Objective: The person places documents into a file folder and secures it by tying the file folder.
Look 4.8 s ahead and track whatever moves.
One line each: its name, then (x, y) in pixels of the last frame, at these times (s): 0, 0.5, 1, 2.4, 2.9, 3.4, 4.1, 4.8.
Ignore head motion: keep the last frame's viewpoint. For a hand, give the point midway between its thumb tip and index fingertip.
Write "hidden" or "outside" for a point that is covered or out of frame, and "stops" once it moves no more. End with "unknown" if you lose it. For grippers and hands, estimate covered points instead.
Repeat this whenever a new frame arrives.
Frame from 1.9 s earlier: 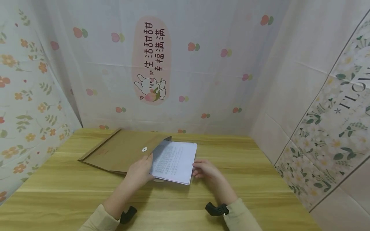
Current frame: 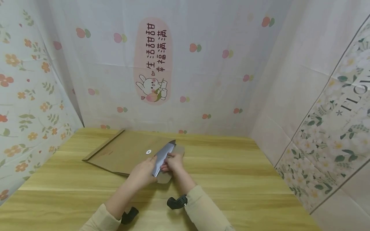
brown string-tie file envelope: (129, 153) (130, 153) (133, 156) (136, 156) (140, 157) (148, 156) (167, 151) (188, 139)
left hand: (158, 169) (159, 171) (164, 177) unknown
right hand: (168, 158) (169, 159) (185, 158) (179, 170) (183, 168) (190, 162) (209, 148) (209, 145)

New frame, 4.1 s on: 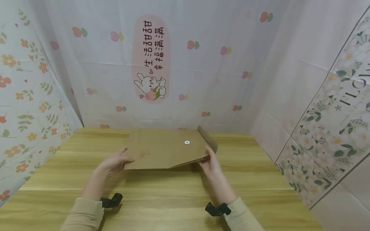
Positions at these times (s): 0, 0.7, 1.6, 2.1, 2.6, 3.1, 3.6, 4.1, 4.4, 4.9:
brown string-tie file envelope: (166, 149) (187, 137) (189, 146) (187, 146) (185, 142) (185, 137) stops
left hand: (130, 154) (163, 156) (157, 146) (161, 137) (163, 123) (161, 108) (163, 97) (164, 101) (163, 99) (163, 96)
right hand: (208, 146) (208, 143) (212, 140) (209, 137) (207, 130) (216, 109) (219, 102) (221, 99) (218, 100) (217, 101)

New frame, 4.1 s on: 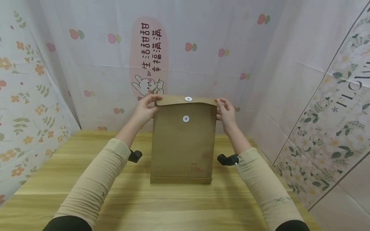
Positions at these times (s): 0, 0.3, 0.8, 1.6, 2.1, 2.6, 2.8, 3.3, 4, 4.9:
left hand: (162, 102) (161, 101) (161, 98) (166, 103) (169, 102) (170, 102) (169, 102) (168, 101) (166, 102) (165, 102)
right hand: (219, 100) (216, 101) (214, 103) (202, 99) (188, 100) (190, 97) (191, 98) (191, 116) (184, 161) (209, 145)

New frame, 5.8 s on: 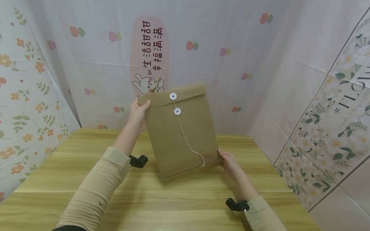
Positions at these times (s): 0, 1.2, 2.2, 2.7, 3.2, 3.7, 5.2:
brown string-tie file envelope: (182, 132) (211, 162) (216, 172) stops
left hand: (151, 99) (172, 160) (182, 188) (182, 190) (180, 189) (184, 179) (185, 175)
right hand: (218, 152) (252, 153) (250, 155) (249, 159) (249, 160) (238, 155) (223, 176)

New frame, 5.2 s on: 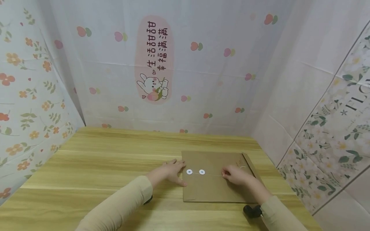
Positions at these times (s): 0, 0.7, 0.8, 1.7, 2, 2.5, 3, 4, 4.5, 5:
right hand: (226, 177) (213, 162) (210, 161) (190, 160) (195, 157) unknown

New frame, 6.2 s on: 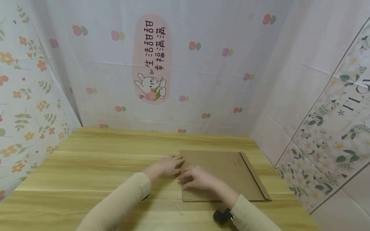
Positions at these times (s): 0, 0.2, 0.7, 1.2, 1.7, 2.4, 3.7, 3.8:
right hand: (183, 185) (180, 190) (182, 192) (191, 186) (208, 181) (216, 177) (202, 164) (200, 164)

